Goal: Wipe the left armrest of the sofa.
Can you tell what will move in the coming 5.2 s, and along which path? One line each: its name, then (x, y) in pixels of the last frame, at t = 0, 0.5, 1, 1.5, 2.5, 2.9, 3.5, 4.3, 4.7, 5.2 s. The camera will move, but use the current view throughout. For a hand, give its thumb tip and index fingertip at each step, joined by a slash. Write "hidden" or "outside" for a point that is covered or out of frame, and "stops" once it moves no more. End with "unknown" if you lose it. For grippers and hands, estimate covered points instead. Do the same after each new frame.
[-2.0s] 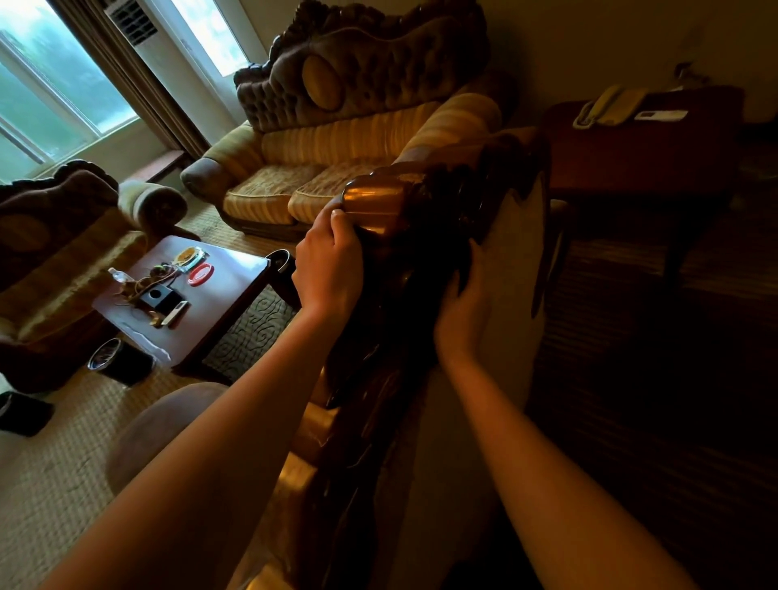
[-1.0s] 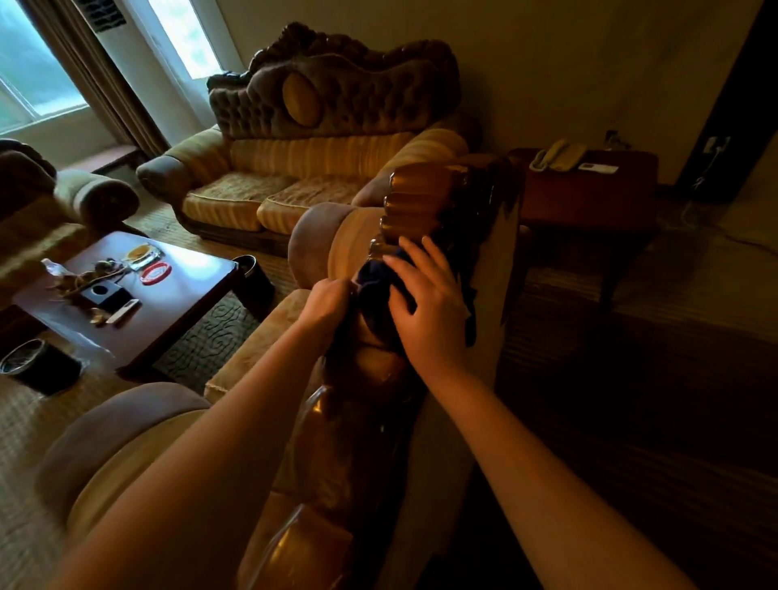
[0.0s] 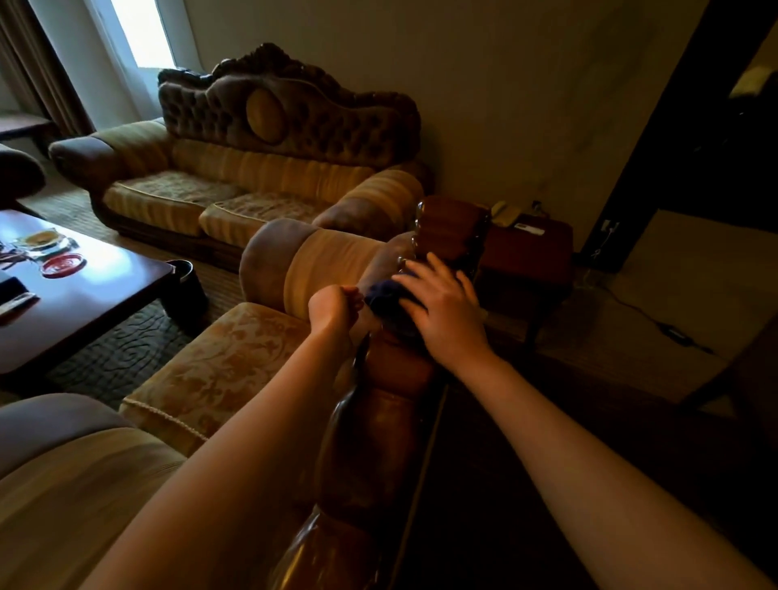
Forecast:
dark blue cloth: (393, 304) (430, 247) (410, 268) (423, 254) (402, 287) (405, 317) (400, 361) (465, 304) (453, 336) (476, 247)
left hand: (346, 298)/(360, 291) (319, 281)/(333, 282) (331, 275)/(339, 273) (325, 271)/(337, 271) (356, 268)/(373, 267) (386, 276)/(400, 276) (389, 275)/(397, 277) (404, 268)/(399, 277) (399, 268)/(396, 284) (393, 268)/(396, 278)
right hand: (402, 296)/(392, 270) (368, 263)/(357, 248) (371, 310)/(372, 299) (377, 282)/(380, 269) (403, 282)/(401, 262) (408, 322)/(413, 293) (403, 369)/(389, 352) (471, 307)/(477, 298) (457, 343)/(467, 312) (480, 257)/(484, 240)

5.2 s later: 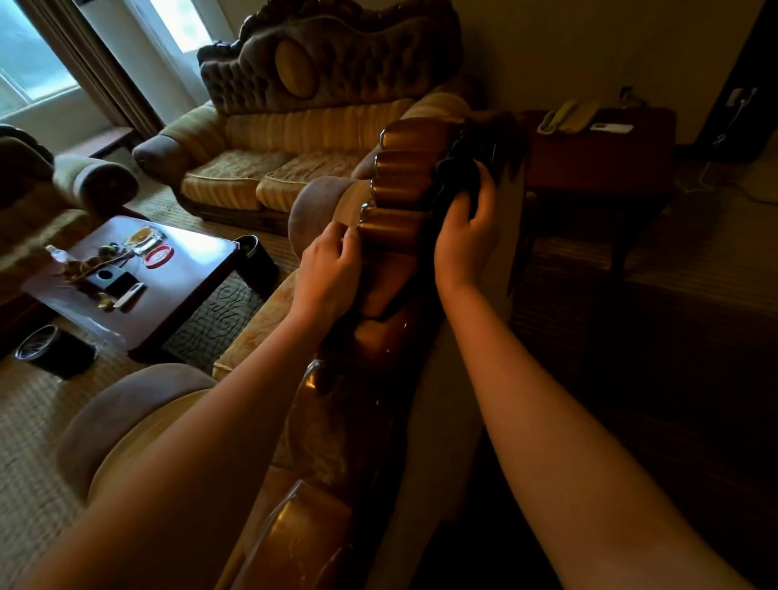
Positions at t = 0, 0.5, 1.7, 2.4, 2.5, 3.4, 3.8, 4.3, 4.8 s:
dark blue cloth: (457, 179) (390, 234) (387, 214) (445, 279) (431, 313) (412, 368) (393, 274) (344, 343) (397, 279)
left hand: (352, 224)/(363, 235) (351, 226)/(362, 246) (346, 225)/(361, 241) (347, 228)/(359, 247) (346, 228)/(359, 249) (347, 224)/(367, 237) (324, 225)/(338, 224) (299, 304)/(316, 295) (305, 307)/(314, 302)
right hand: (461, 191)/(470, 167) (395, 220)/(377, 202) (378, 173)/(376, 172) (443, 276)/(458, 253) (436, 317)/(449, 292) (417, 367)/(430, 330) (402, 268)/(405, 233) (346, 350)/(336, 313) (319, 270)/(336, 256)

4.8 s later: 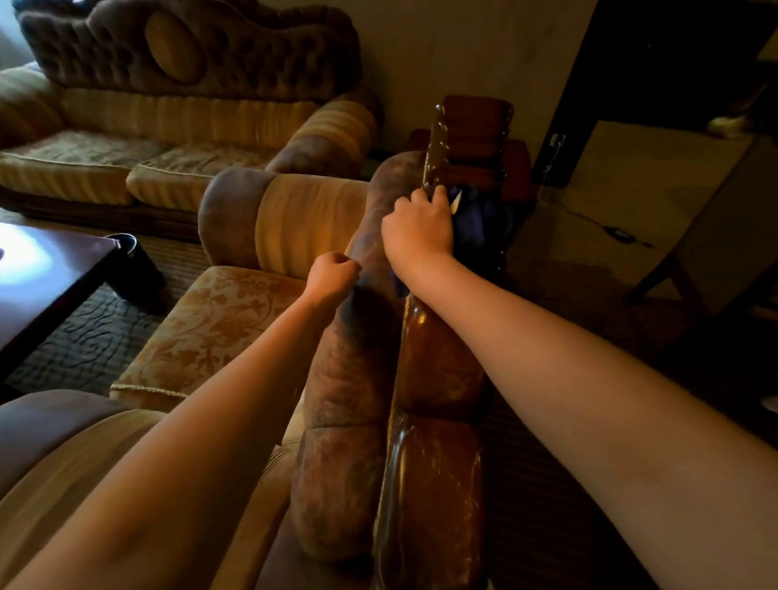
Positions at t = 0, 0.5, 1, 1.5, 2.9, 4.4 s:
dark blue cloth: (472, 225) (447, 215) (478, 236) (445, 277) (479, 325) (508, 374)
left hand: (358, 264)/(358, 262) (349, 245)/(358, 250) (353, 230)/(363, 236) (357, 229)/(364, 238) (386, 277)/(398, 271) (412, 318)/(412, 308)
right hand: (396, 220)/(397, 210) (386, 264)/(385, 240) (396, 228)/(399, 227) (378, 299)/(379, 277) (484, 321)/(489, 297) (505, 383)/(516, 358)

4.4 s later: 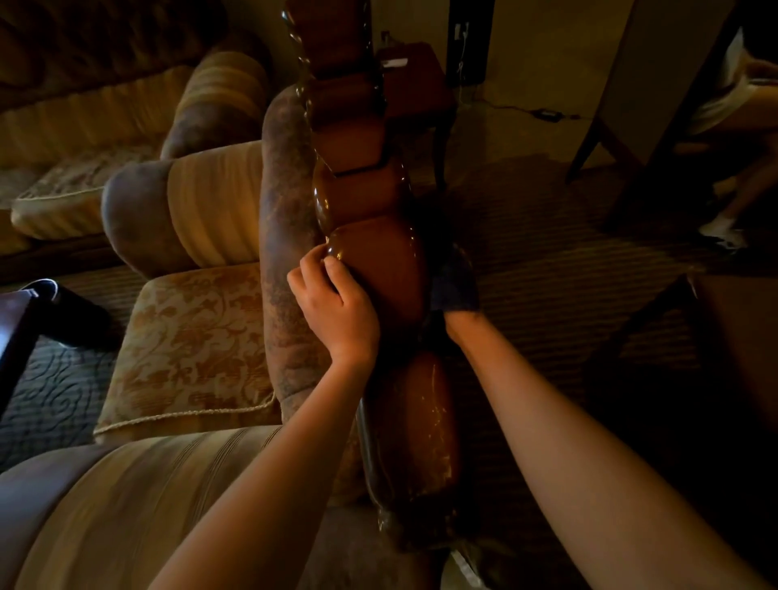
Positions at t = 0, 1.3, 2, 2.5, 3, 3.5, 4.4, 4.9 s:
dark blue cloth: (450, 282) (384, 397) (420, 362) (393, 388) (375, 353) (356, 417) (366, 394) (357, 353)
left hand: (329, 259)/(331, 250) (319, 407)/(326, 387) (440, 374)/(390, 343) (387, 399)/(365, 379) (405, 357)/(352, 352) (343, 408)/(358, 395) (344, 373)/(367, 365) (315, 321)/(338, 318)
right hand: (448, 291)/(454, 264) (389, 383)/(379, 351) (451, 372)/(449, 334) (422, 387)/(409, 352) (447, 294)/(428, 290) (407, 277)/(394, 253) (380, 277)/(368, 244) (379, 276)/(368, 247)

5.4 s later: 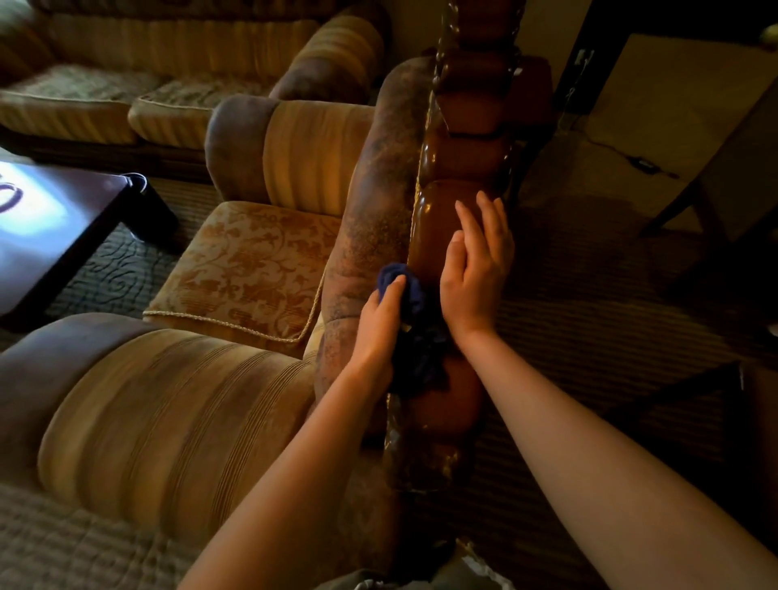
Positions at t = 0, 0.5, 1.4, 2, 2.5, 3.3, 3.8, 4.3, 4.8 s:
dark blue cloth: (413, 328) (400, 331) (459, 390) (392, 400) (373, 409) (387, 362) (406, 439) (386, 439) (402, 453)
left hand: (404, 279)/(412, 280) (393, 285)/(407, 286) (402, 329)/(445, 324) (305, 382)/(339, 399) (301, 358)/(337, 374) (321, 368)/(350, 371) (325, 404)/(354, 395) (337, 429)/(356, 415) (375, 440)/(380, 406)
right hand: (460, 231)/(456, 205) (461, 235)/(455, 208) (468, 376)/(485, 329) (383, 458)/(380, 434) (347, 464)/(349, 481) (370, 387)/(375, 381) (349, 440)/(353, 417) (373, 452)/(375, 455) (413, 471)/(415, 445)

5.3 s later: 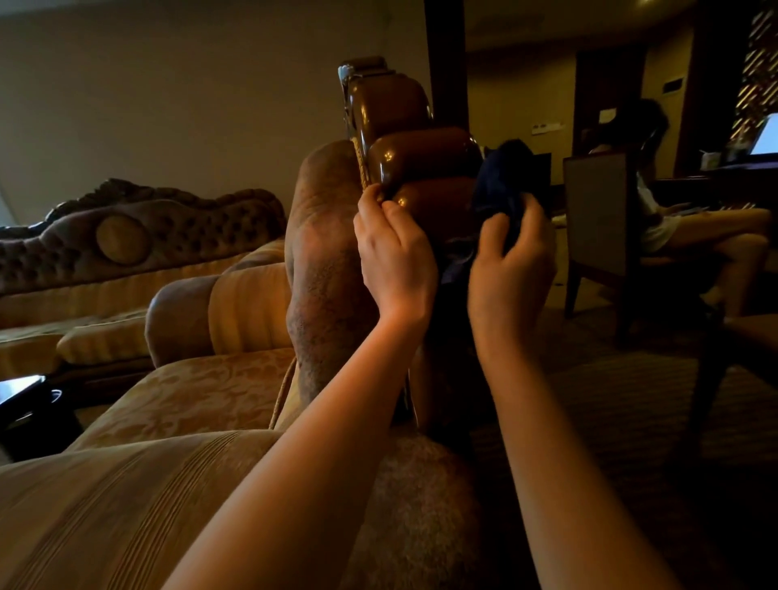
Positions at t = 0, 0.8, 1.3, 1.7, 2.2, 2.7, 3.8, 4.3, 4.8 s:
dark blue cloth: (498, 195) (505, 239) (497, 328) (484, 327) (392, 334) (374, 351) (516, 345) (481, 428) (487, 424)
left hand: (385, 200)/(381, 183) (384, 203)/(380, 187) (382, 205)/(376, 187) (371, 255)/(365, 240) (359, 375)/(370, 354) (340, 382)/(355, 368) (399, 383)/(388, 345) (406, 387)/(400, 352) (394, 389)/(388, 354)
right hand: (500, 209)/(520, 186) (509, 241)/(496, 240) (518, 267)/(495, 270) (521, 277)/(503, 285) (407, 359)/(399, 348) (389, 356)/(400, 364) (533, 356)/(526, 343) (499, 438)/(489, 421) (488, 421)/(485, 403)

